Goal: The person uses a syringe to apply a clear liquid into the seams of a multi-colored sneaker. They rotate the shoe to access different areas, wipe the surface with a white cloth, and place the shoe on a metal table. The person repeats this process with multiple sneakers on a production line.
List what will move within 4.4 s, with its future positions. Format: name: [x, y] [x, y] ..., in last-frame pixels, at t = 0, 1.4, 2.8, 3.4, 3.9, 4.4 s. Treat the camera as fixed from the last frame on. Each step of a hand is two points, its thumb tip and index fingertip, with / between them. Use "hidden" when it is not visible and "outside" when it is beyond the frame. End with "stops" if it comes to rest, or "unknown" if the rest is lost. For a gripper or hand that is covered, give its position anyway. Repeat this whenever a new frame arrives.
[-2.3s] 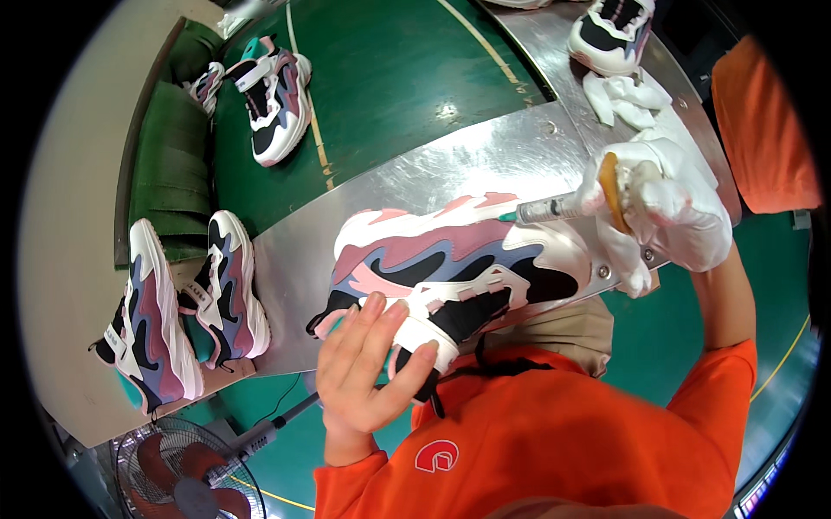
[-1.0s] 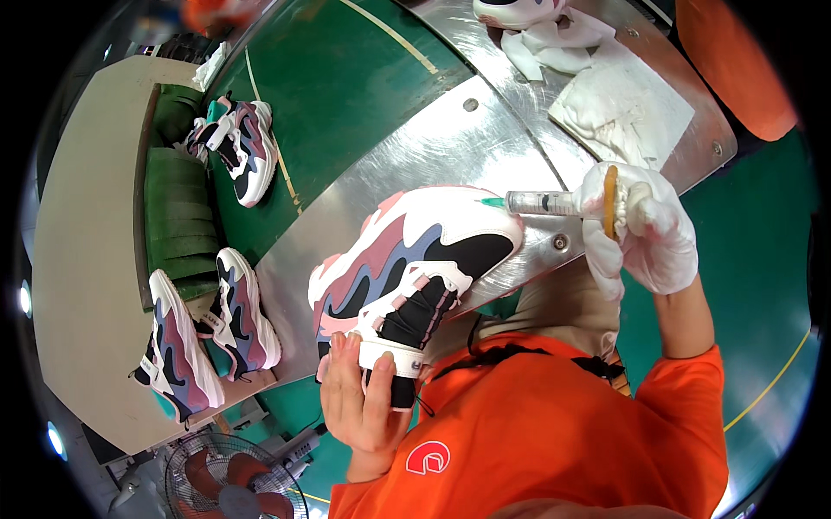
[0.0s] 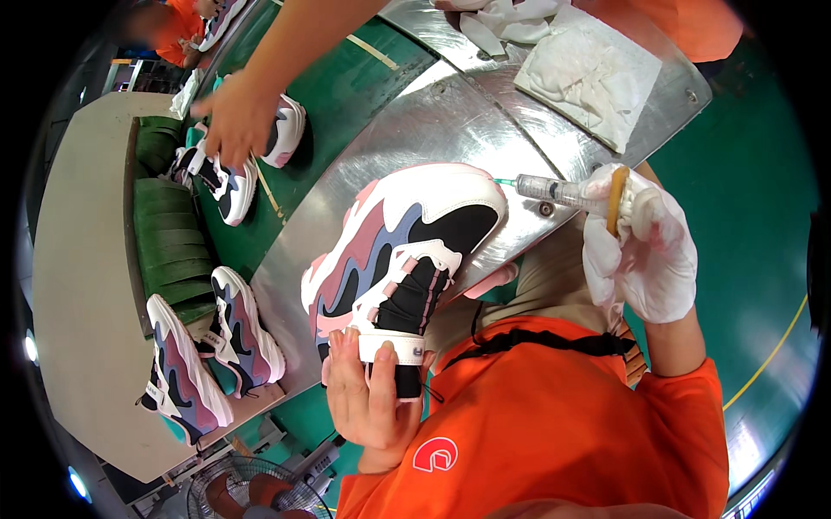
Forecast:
multi-colored sneaker: [400, 259] [352, 212] [404, 250] [410, 246] [412, 248] [413, 253]
clear syringe with rubber band: [565, 192] [507, 194] [595, 101] [574, 194] [582, 199] [549, 115]
left hand: [433, 353]/[383, 343] [285, 231]/[275, 198] [398, 342]/[352, 314] [399, 344]/[350, 306] [400, 341]/[360, 309] [407, 346]/[376, 319]
right hand: [672, 201]/[584, 198] [523, 309]/[508, 235] [611, 150]/[601, 114] [656, 265]/[598, 211] [656, 263]/[615, 209] [531, 239]/[542, 165]

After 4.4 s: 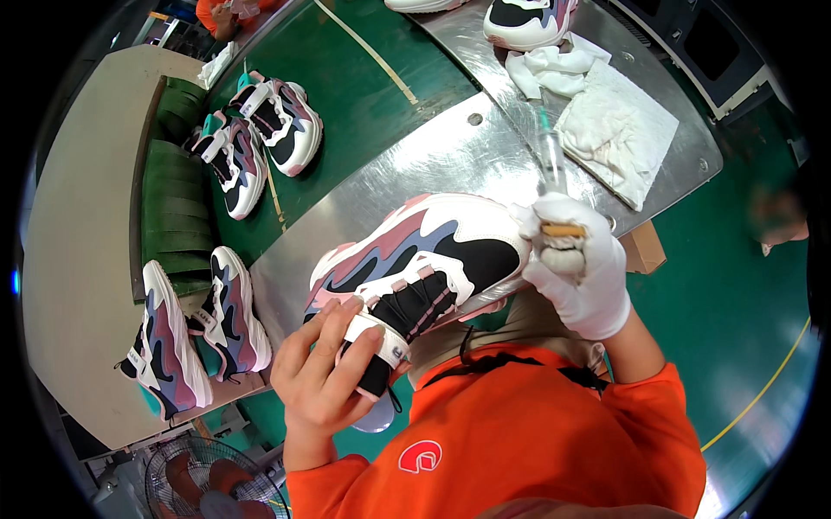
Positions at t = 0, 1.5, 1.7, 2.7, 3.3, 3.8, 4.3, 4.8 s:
multi-colored sneaker: [413, 272] [292, 343] [322, 326] [318, 304] [323, 280] [342, 279] [351, 283] [353, 279]
clear syringe with rubber band: [553, 169] [560, 175] [472, 174] [336, 210] [308, 212] [352, 223] [391, 241] [421, 262]
left hand: [395, 355]/[372, 327] [260, 322]/[213, 241] [266, 286]/[249, 206] [264, 264]/[255, 194] [236, 247]/[241, 196] [244, 236]/[253, 202] stops
right hand: [520, 275]/[539, 212] [585, 200]/[567, 181] [715, 297]/[671, 292] [495, 192]/[416, 177] [381, 229]/[349, 220] [425, 251]/[383, 234] [455, 253]/[421, 242] [484, 281]/[463, 269]

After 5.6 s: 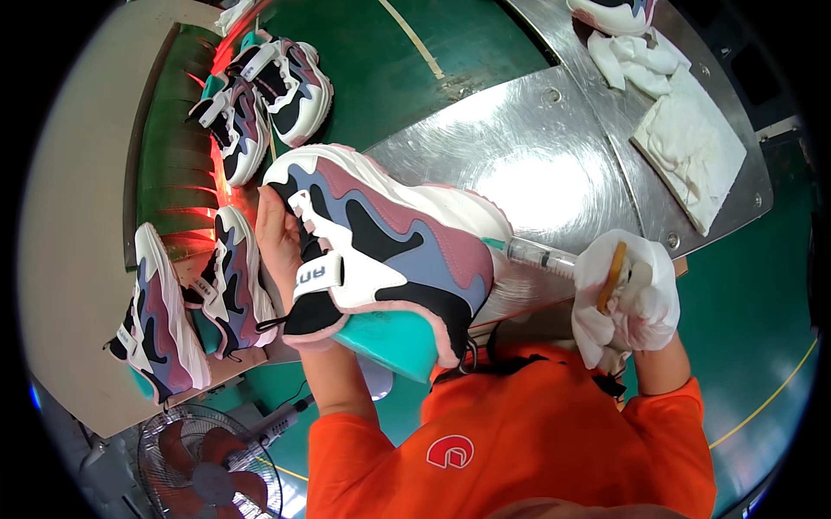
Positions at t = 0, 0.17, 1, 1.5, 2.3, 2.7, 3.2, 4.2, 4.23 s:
multi-colored sneaker: [387, 253] [383, 253] [356, 255] [376, 280] [410, 292] [435, 304] [431, 315] [344, 59] [337, 48]
clear syringe with rubber band: [545, 258] [548, 258] [539, 242] [533, 243] [542, 258] [538, 274] [524, 285] [663, 160] [668, 157]
left hand: [272, 194]/[290, 176] [271, 203]/[288, 182] [268, 253]/[271, 236] [329, 356]/[354, 345] [399, 398]/[413, 382] [451, 413]/[452, 376] [457, 412]/[467, 378] [318, 120]/[321, 137] [318, 102]/[321, 121]
right hand: [623, 311]/[578, 280] [622, 318]/[578, 283] [588, 327]/[565, 274] [575, 341]/[559, 278] [572, 320]/[541, 281] [571, 337]/[535, 289] [561, 359]/[539, 312] [604, 212]/[638, 174] [607, 206]/[640, 170]

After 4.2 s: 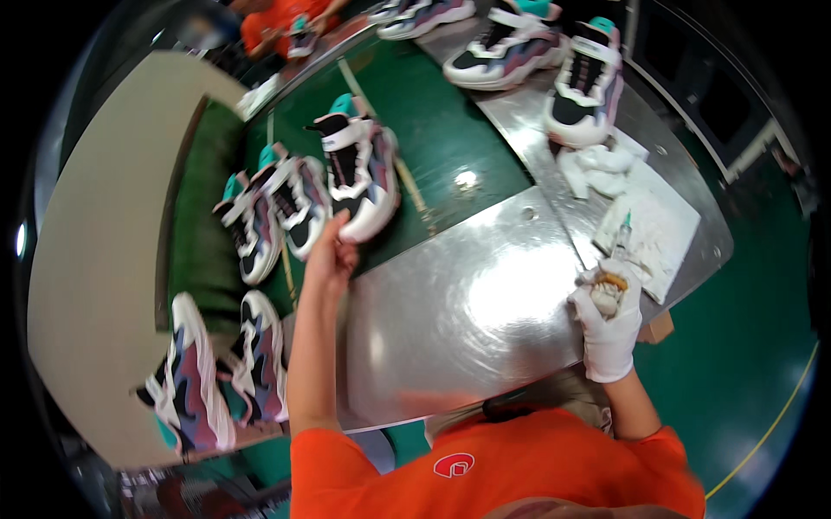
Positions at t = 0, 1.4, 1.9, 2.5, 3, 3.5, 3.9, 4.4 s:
multi-colored sneaker: [360, 171] [311, 202] [327, 161] [336, 156] stops
clear syringe with rubber band: [621, 247] [521, 279] [363, 153] [449, 103] [569, 352] [486, 325] [587, 312] [562, 269]
left hand: [340, 213]/[341, 229] [425, 311]/[434, 295] [378, 279]/[379, 273] [376, 275]/[376, 265] [438, 324]/[454, 306] [452, 284]/[489, 298] [580, 222]/[559, 251] [536, 302]/[526, 289]
right hand: [573, 296]/[598, 262] [513, 322]/[519, 295] [344, 195]/[359, 156] [446, 136]/[447, 101] [576, 376]/[568, 337] [488, 352]/[503, 342] [583, 347]/[589, 338] [563, 299]/[569, 249]

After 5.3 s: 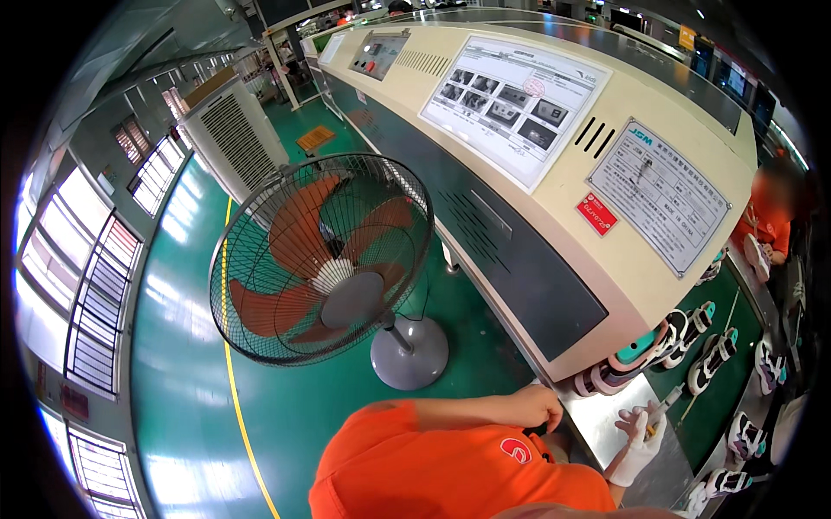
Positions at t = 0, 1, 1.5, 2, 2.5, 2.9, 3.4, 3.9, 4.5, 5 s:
clear syringe with rubber band: [661, 410] [530, 497] outside outside outside outside hidden outside [675, 491] [673, 467]
white plastic bottle: hidden [539, 392] [539, 392] [539, 392] [533, 375] [522, 391] [526, 468] [616, 509] [666, 470] [663, 462]
left hand: [541, 418]/[546, 428] [481, 432]/[483, 436] [468, 467]/[466, 468] [500, 418]/[500, 418] [550, 365]/[548, 344] [522, 386]/[527, 369] [514, 457]/[548, 443] [611, 488]/[662, 469] [635, 472]/[668, 449] [636, 475]/[670, 454]
right hand: [646, 411]/[651, 402] [512, 490]/[529, 492] outside outside outside outside unknown

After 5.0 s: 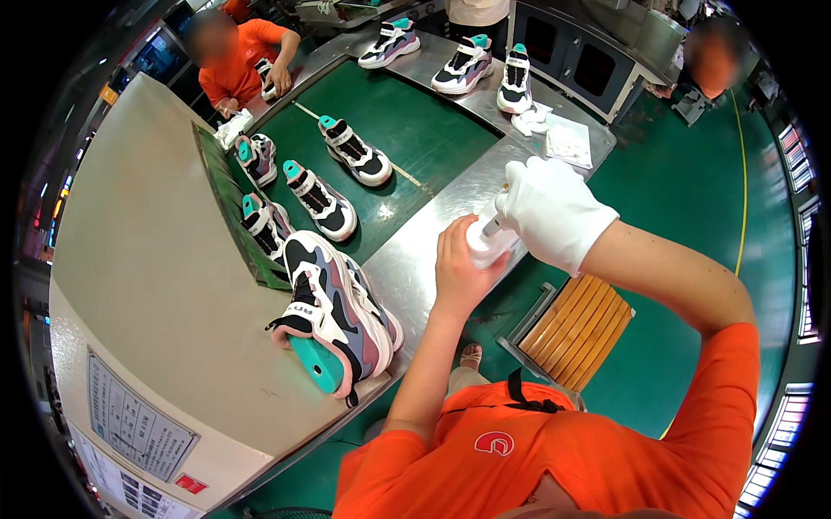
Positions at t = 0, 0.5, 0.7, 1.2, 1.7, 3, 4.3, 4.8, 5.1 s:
clear syringe with rubber band: [497, 223] [513, 266] [518, 279] [527, 307] [487, 319] [507, 335] [593, 345] [596, 349] [587, 334]
white plastic bottle: [488, 239] [472, 255] [479, 258] [493, 249] [473, 261] [482, 255] [522, 312] [479, 370] [429, 362]
left hand: [504, 255]/[477, 218] [496, 264]/[461, 222] [436, 256]/[470, 271] [463, 257]/[462, 246] [484, 314]/[487, 316] [493, 305]/[499, 309] [492, 348]/[476, 310] [468, 380]/[444, 369] [421, 359]/[405, 356]
right hand: [522, 220]/[519, 216] [484, 243]/[496, 232] [483, 255]/[494, 238] [533, 317]/[532, 312] [494, 325]/[495, 335] [521, 364]/[527, 338] [602, 375]/[589, 368] [592, 360]/[586, 352] [587, 346]/[578, 338]

